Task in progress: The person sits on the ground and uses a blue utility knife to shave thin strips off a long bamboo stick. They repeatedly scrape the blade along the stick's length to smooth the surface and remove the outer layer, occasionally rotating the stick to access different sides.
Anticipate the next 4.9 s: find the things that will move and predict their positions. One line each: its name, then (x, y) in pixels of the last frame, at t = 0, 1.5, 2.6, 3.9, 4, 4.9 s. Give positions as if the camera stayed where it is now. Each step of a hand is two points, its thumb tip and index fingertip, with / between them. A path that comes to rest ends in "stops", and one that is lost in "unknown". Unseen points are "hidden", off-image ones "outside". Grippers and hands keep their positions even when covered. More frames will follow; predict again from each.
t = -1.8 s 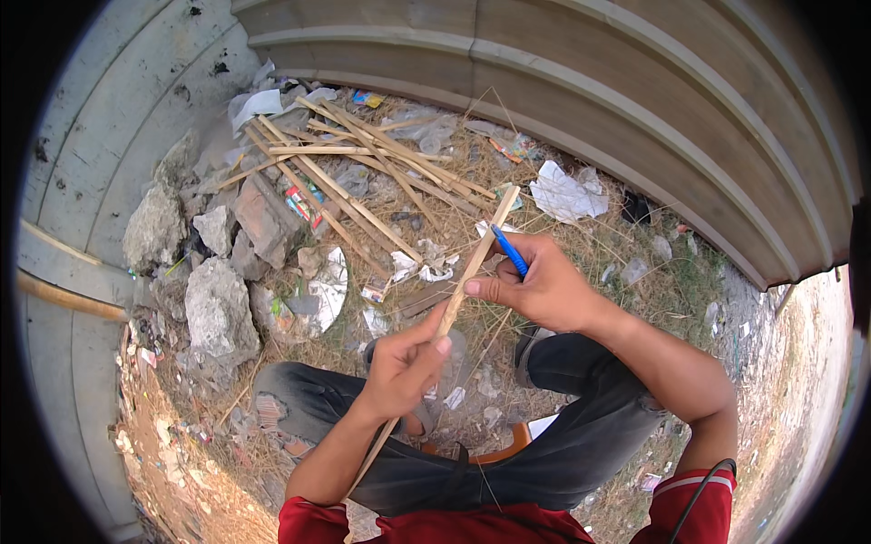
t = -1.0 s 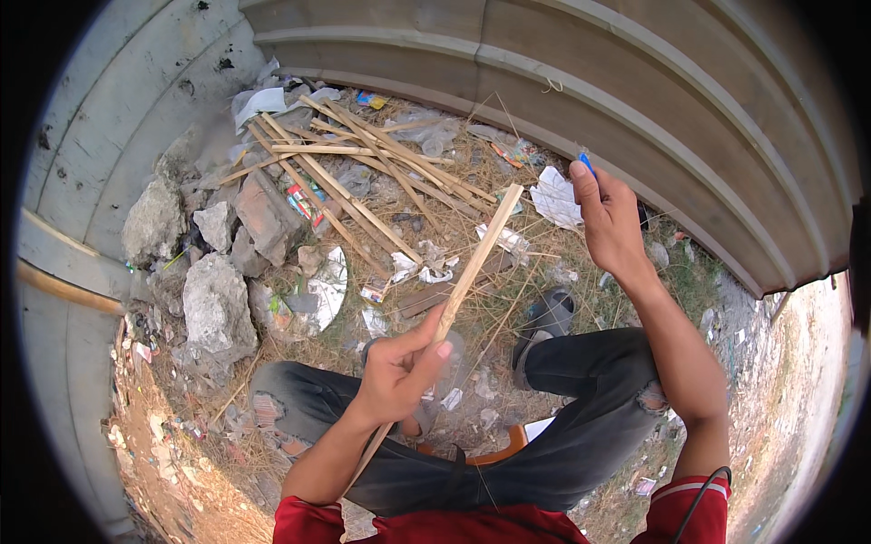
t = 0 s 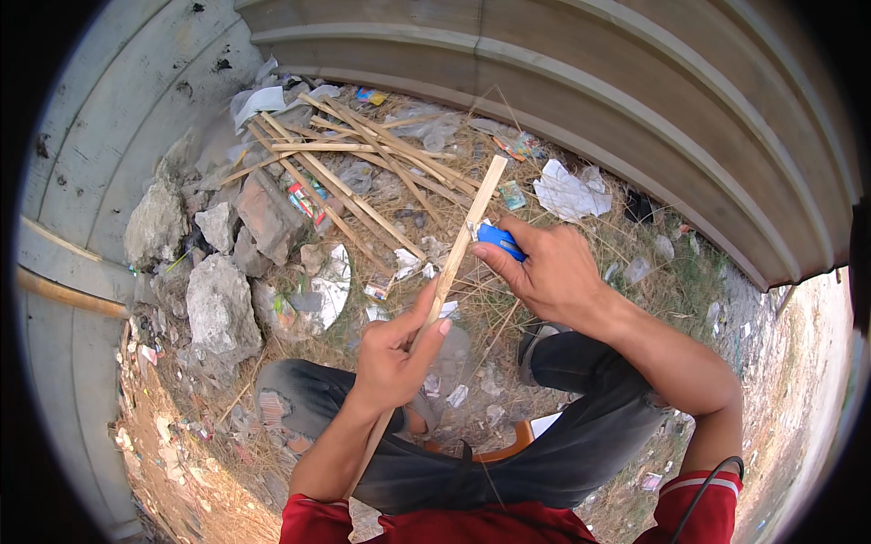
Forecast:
long bamboo stick: (431, 320) (443, 334) (438, 337) (437, 325) (436, 328) (444, 334)
blue utility knife: (504, 242) (514, 245) (524, 215) (495, 279) (511, 241) (557, 225)
left hand: (442, 328)/(434, 282) (446, 324)/(466, 297) (446, 336)/(456, 299) (436, 325)/(463, 298) (433, 325)/(460, 300) (450, 342)/(457, 302)
right hand: (482, 249)/(511, 253) (470, 265)/(494, 285) (504, 215)/(527, 223) (481, 287)/(509, 286) (494, 245)/(523, 252) (537, 227)/(553, 246)

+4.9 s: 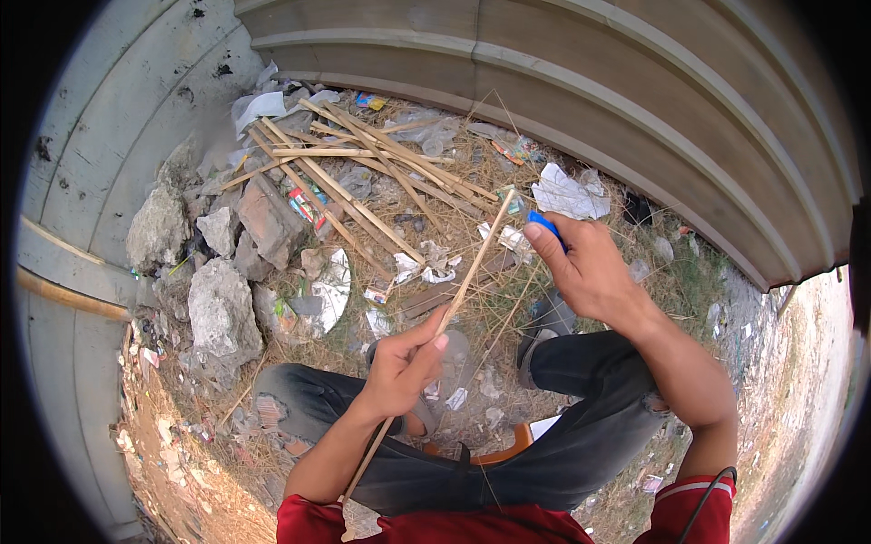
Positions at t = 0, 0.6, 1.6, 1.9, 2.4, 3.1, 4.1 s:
blue utility knife: (547, 228) (594, 162) (490, 294) (559, 193) (486, 284) (550, 194) (484, 309)
right hand: (527, 231)/(544, 250) (586, 161)/(588, 194) (480, 292)/(510, 297) (537, 199)/(555, 221) (476, 279)/(505, 281) (523, 206)/(542, 230) (472, 311)/(496, 299)

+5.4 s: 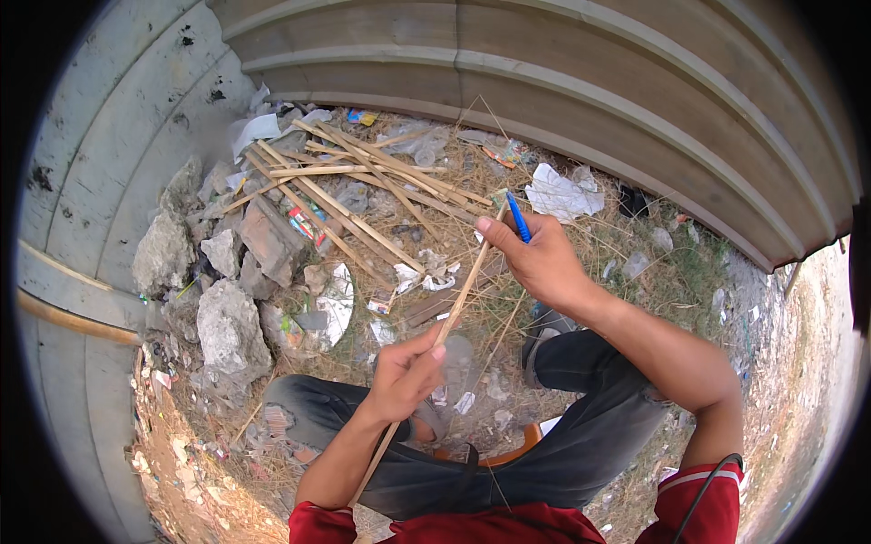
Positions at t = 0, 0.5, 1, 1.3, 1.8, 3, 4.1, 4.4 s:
long bamboo stick: (438, 344) (433, 341) (438, 344) (433, 342) (428, 341) (318, 323) (401, 225) (414, 216)
blue utility knife: (520, 222) (500, 252) (521, 231) (514, 245) (522, 207) (464, 292) (439, 301) (446, 363)
left hand: (440, 350)/(453, 321) (431, 344)/(452, 318) (431, 344)/(462, 333) (426, 342)/(456, 331) (429, 350)/(446, 341) (290, 352)/(294, 316) (421, 393)/(423, 363) (426, 386)/(425, 355)
right hand: (481, 229)/(499, 258) (457, 264)/(478, 286) (471, 262)/(485, 265) (471, 278)/(489, 267) (506, 209)/(531, 224) (415, 251)/(411, 284) (427, 320)/(454, 307) (439, 374)/(463, 357)

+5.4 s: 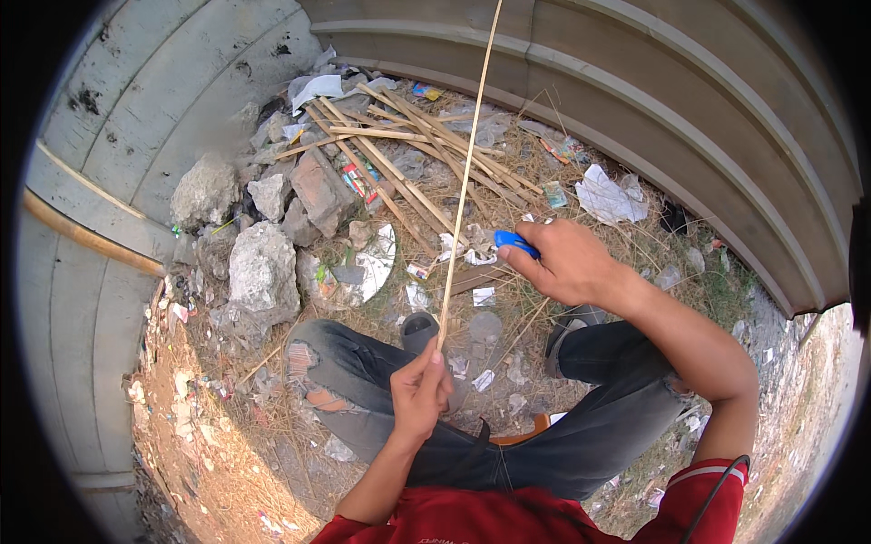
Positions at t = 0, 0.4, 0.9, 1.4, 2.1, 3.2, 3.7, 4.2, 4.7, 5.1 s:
long bamboo stick: (465, 177) (487, 159) (497, 184) (478, 176) (510, 184) (507, 304) (462, 293) (442, 206) (481, 170) (545, 214)
blue utility knife: (517, 245) (487, 308) (531, 188) (530, 235) (528, 211) (604, 170) (592, 136) (533, 226) (497, 302) (578, 163)
left hand: (441, 360)/(445, 337) (462, 331)/(462, 312) (480, 366)/(480, 344) (451, 361)/(461, 339) (464, 362)/(468, 340) (378, 486)/(385, 487) (367, 483)/(369, 478) (435, 394)/(446, 373) (472, 343)/(474, 317) (476, 413)/(485, 388)
right hand: (511, 250)/(531, 252) (480, 323)/(502, 307) (528, 193)/(550, 207) (519, 240)/(543, 244) (511, 238)/(531, 234) (595, 176)/(614, 181) (588, 143)/(605, 151) (518, 234)/(555, 246) (490, 314)/(508, 300) (564, 168)/(583, 190)

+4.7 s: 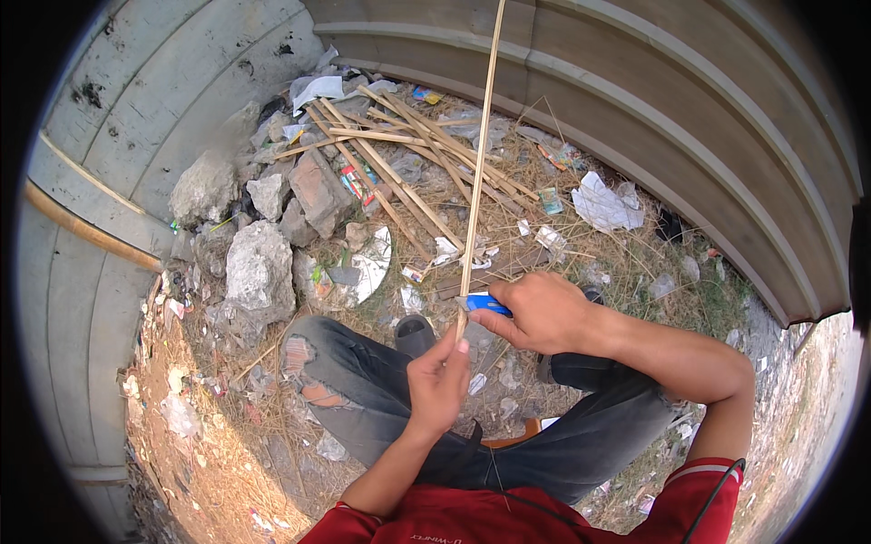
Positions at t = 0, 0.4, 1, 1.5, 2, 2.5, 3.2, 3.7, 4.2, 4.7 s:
long bamboo stick: (479, 177) (541, 221) (484, 177) (527, 242) (548, 292) (475, 225) (527, 183) (517, 168) (527, 178) (577, 260)
blue utility knife: (490, 306) (575, 172) (490, 298) (562, 193) (640, 165) (633, 126) (531, 232) (525, 262) (547, 192) (687, 129)
left hand: (464, 345)/(467, 320) (466, 415)/(476, 391) (463, 345)/(473, 326) (457, 415)/(465, 394) (398, 479)/(408, 474) (383, 453)/(399, 447) (470, 357)/(485, 331) (468, 342)/(480, 306) (470, 364)/(467, 328) (417, 452)/(422, 431)
right hand: (482, 318)/(501, 305) (561, 177)/(578, 199) (483, 307)/(500, 300) (553, 194)/(573, 213) (641, 158)/(653, 178) (627, 129)/(636, 157) (495, 256)/(498, 252) (501, 287)/(517, 272) (528, 204)/(553, 219) (684, 119)/(680, 151)

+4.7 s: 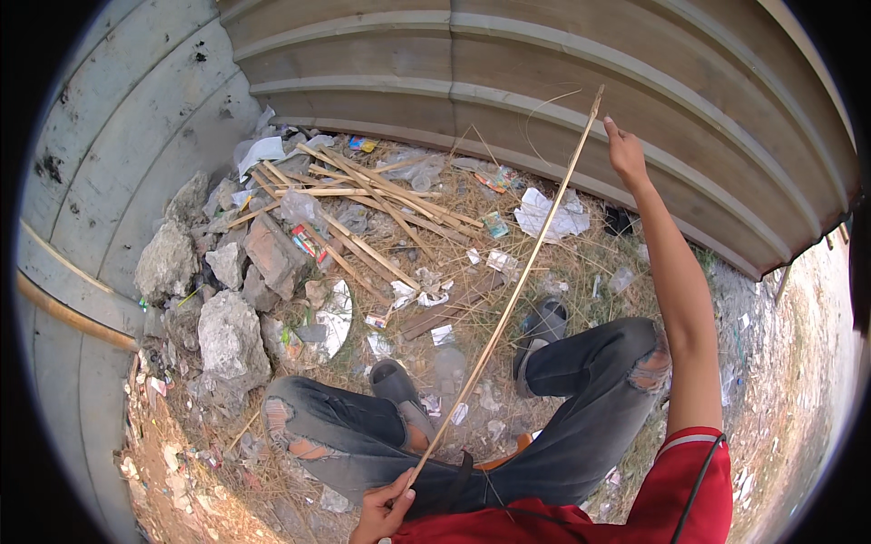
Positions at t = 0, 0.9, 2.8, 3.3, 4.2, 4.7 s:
long bamboo stick: (524, 276) (441, 213) (474, 227) (527, 288) (463, 271) (435, 267)
blue utility knife: (610, 125) (467, 267) (498, 204) (613, 132) (521, 200) (556, 183)
left hand: (411, 486)/(411, 466) (433, 380)/(451, 377) (438, 413)/(452, 407) (390, 507)/(398, 508) (424, 410)/(425, 374) (408, 338)/(425, 323)
right hand: (605, 117)/(607, 148) (453, 293)/(475, 286) (488, 207)/(509, 215) (611, 124)/(606, 148) (477, 211)/(495, 226) (519, 181)/(529, 193)

